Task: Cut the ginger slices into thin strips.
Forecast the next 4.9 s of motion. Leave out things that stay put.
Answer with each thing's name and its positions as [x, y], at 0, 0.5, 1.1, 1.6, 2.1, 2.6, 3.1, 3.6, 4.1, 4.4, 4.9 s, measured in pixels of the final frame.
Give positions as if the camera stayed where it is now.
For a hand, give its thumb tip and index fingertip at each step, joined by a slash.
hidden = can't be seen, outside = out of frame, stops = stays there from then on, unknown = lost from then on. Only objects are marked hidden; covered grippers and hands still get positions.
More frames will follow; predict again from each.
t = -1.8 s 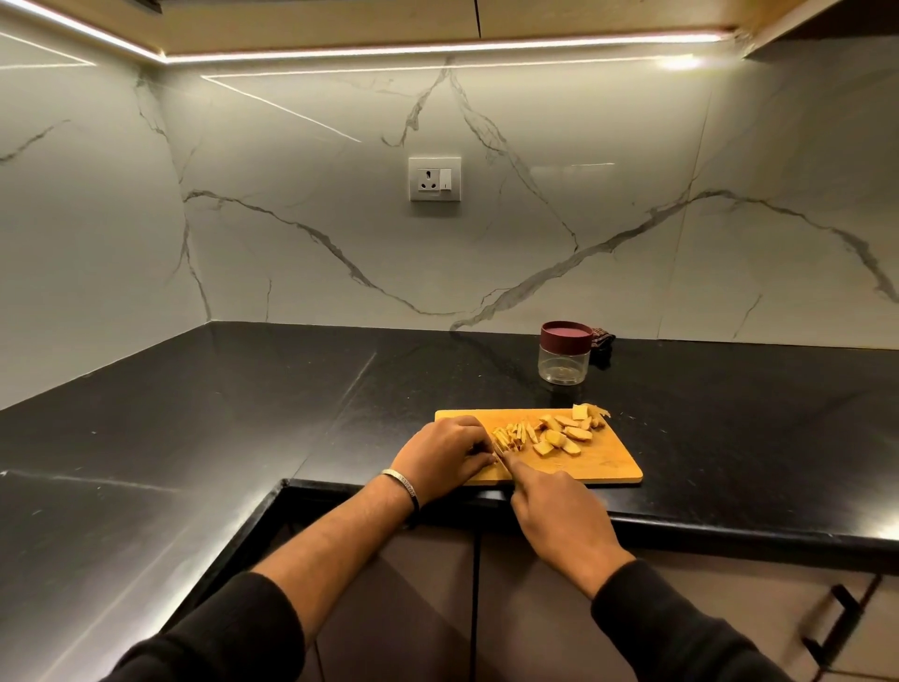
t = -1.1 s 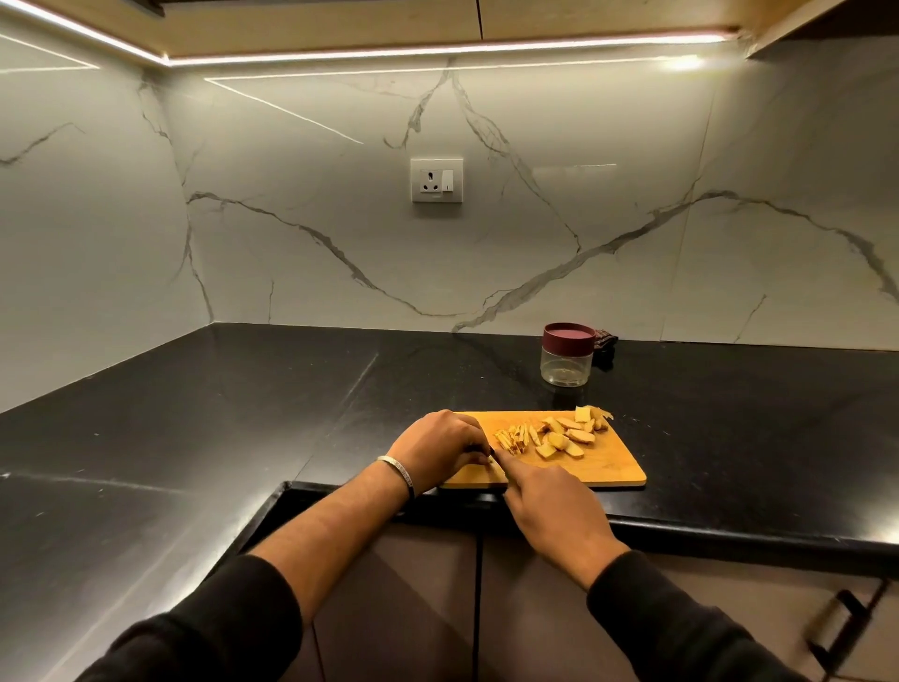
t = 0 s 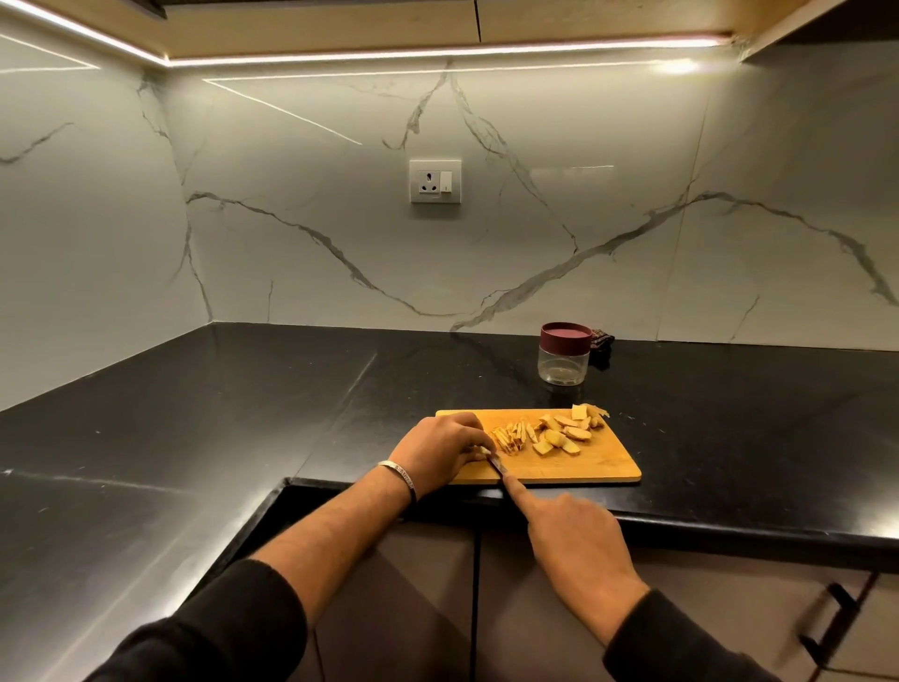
right hand: [531, 500]/[509, 444] [520, 487]/[511, 438] [497, 470]/[489, 429] [495, 474]/[487, 431] [526, 495]/[509, 440] [521, 496]/[507, 442] [497, 476]/[491, 432] [495, 474]/[486, 431] [536, 497]/[513, 443] [529, 499]/[510, 446] [515, 478]/[508, 433]

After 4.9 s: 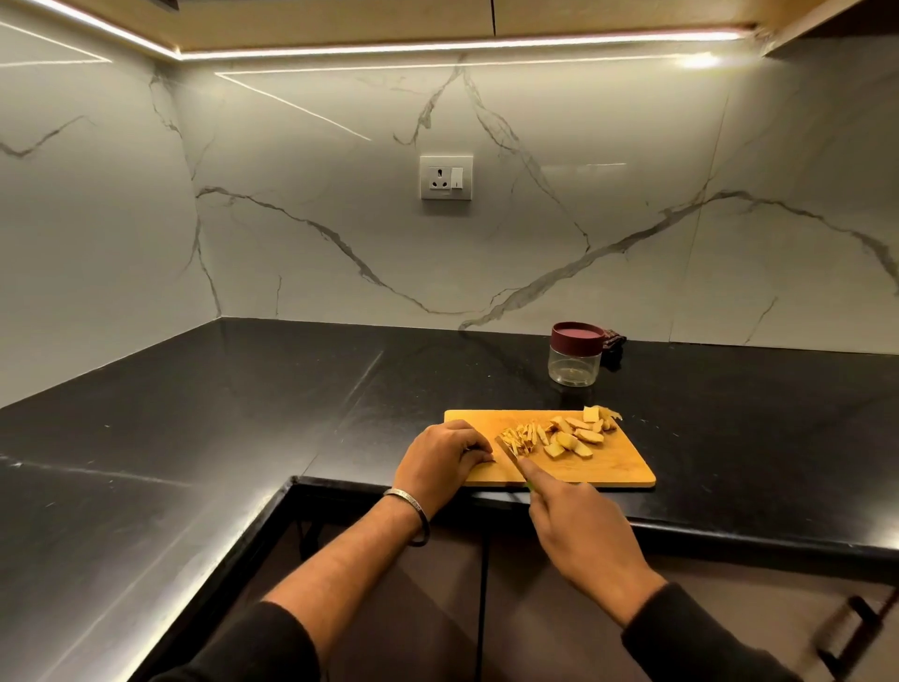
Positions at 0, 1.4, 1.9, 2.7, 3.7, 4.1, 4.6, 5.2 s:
small green-handled knife: [513, 456] [497, 456] [493, 460] [504, 469] [498, 455] [493, 457] [515, 449] [523, 453]
left hand: [490, 450]/[491, 447] [485, 446]/[489, 446] [484, 446]/[487, 446] [487, 444]/[495, 444] [484, 448]/[488, 444] [461, 441]/[469, 435] [462, 443]/[472, 439] [524, 411]/[527, 407]
right hand: [527, 482]/[520, 436] [503, 471]/[496, 429] [502, 478]/[496, 431] [540, 505]/[518, 447] [515, 480]/[505, 432] [512, 485]/[503, 433] [536, 462]/[519, 422] [537, 466]/[520, 425]

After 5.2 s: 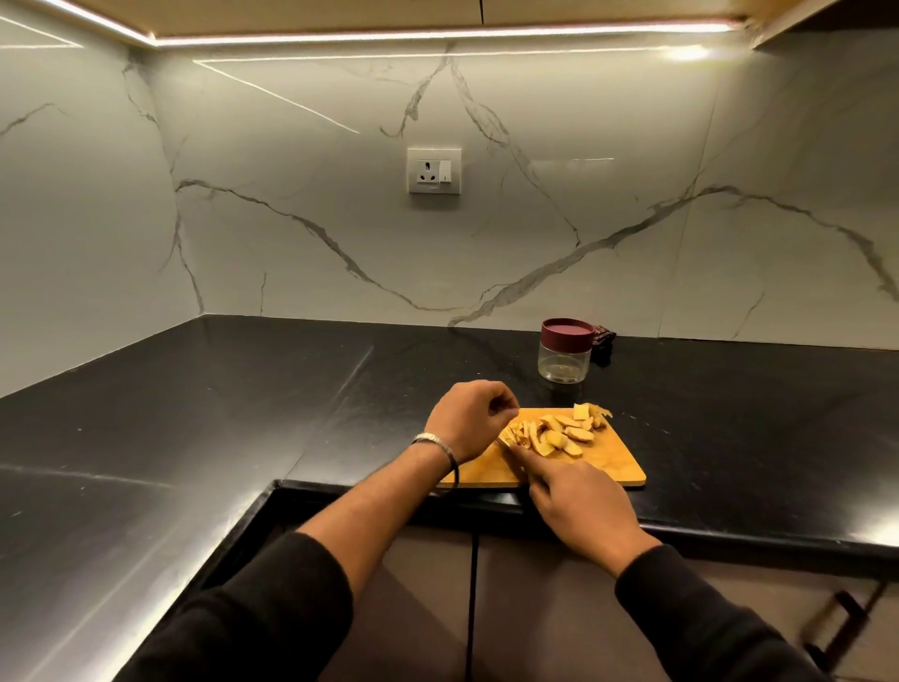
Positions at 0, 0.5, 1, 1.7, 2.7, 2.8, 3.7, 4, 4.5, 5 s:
small green-handled knife: [513, 453] [528, 467] [513, 451] [509, 449] [504, 453] [504, 456] [499, 452] [504, 466] [507, 463] [506, 455]
ginger slice: hidden hidden [512, 417] [483, 452] [493, 450] [493, 452] stops
left hand: [514, 409]/[517, 406] [543, 420]/[566, 420] [507, 409]/[517, 409] [484, 439]/[486, 435] [498, 449]/[495, 438] [496, 449]/[495, 440] [496, 450]/[489, 447] [495, 449]/[487, 445] [495, 446]/[509, 439] [494, 448]/[492, 444]
right hand: [528, 466]/[510, 424] [527, 472]/[513, 443] [529, 465]/[512, 424] [529, 464]/[514, 425] [519, 475]/[513, 431] [516, 478]/[510, 432] [508, 476]/[503, 429] [522, 504]/[513, 445] [533, 494]/[514, 437] [520, 483]/[517, 433]

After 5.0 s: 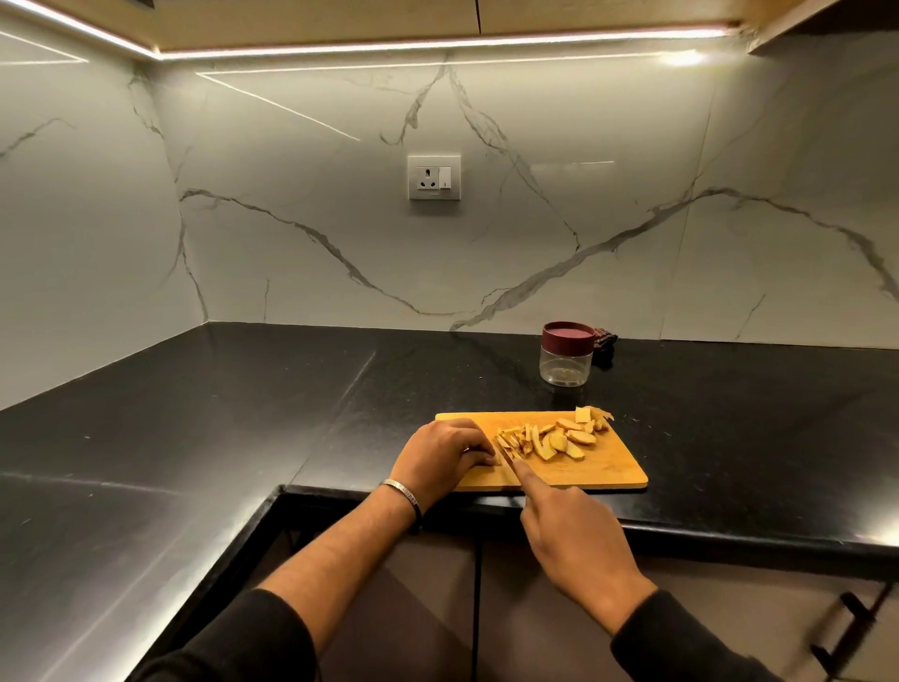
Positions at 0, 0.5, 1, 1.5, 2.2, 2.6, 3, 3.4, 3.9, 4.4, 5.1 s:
left hand: [495, 451]/[494, 448] [494, 455]/[494, 450] [494, 452]/[488, 448] [495, 453]/[505, 444] [492, 450]/[492, 448] [489, 446]/[489, 444] [489, 449]/[486, 445] [491, 451]/[501, 444] [490, 447]/[501, 431] [492, 447]/[492, 445] [489, 450]/[488, 442]
right hand: [521, 486]/[518, 437] [504, 473]/[500, 427] [524, 501]/[509, 445] [535, 500]/[514, 444] [503, 478]/[501, 429] [503, 475]/[496, 426] [515, 500]/[501, 446] [524, 496]/[508, 440] [523, 493]/[512, 436] [505, 475]/[499, 427] [534, 503]/[516, 445]

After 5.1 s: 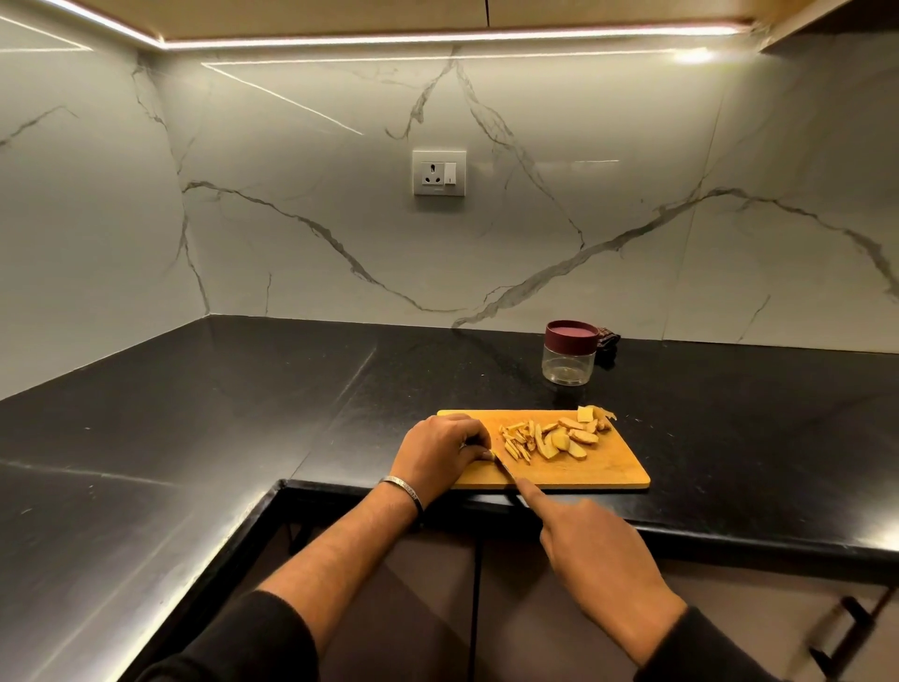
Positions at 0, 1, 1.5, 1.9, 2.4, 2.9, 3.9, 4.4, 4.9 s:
small green-handled knife: [507, 471] [497, 454] [496, 458] [502, 472] [507, 468] [497, 456] [504, 474] [504, 472] [504, 459]
left hand: [491, 448]/[490, 440] [490, 442]/[493, 438] [490, 444]/[490, 442] [488, 444]/[490, 440] [486, 441]/[489, 439] [488, 442]/[492, 440] [489, 445]/[498, 441] [489, 441]/[496, 434] [477, 437]/[495, 408]
right hand: [536, 502]/[519, 444] [506, 477]/[503, 426] [508, 483]/[500, 433] [531, 508]/[516, 447] [527, 495]/[519, 442] [509, 475]/[499, 432] [530, 516]/[520, 451] [533, 513]/[520, 451] [525, 498]/[521, 435]

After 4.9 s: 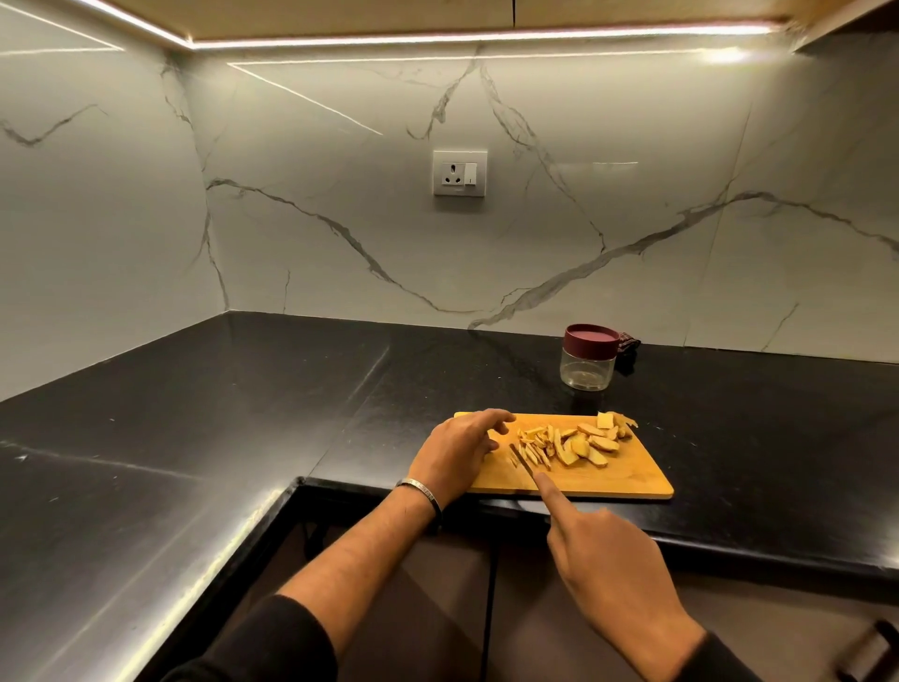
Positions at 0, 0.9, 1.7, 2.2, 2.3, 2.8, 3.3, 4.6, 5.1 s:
small green-handled knife: [524, 464] [532, 457] [544, 469] [550, 473] [549, 472] [540, 460] [539, 461] [514, 459] [519, 470]
ginger slice: hidden hidden hidden hidden hidden [511, 428] [503, 457] stops
left hand: [495, 440]/[514, 412] [495, 437]/[505, 426] [571, 417]/[573, 413] [572, 422]/[570, 419] [572, 417]/[573, 414] [512, 425]/[517, 424] [502, 446]/[507, 442] stops
right hand: [546, 505]/[542, 441] [553, 476]/[539, 430] [556, 481]/[544, 437] [556, 481]/[545, 438] [555, 479]/[546, 436] [559, 475]/[544, 433] [558, 475]/[546, 433] [523, 469]/[513, 425] [538, 491]/[524, 439]

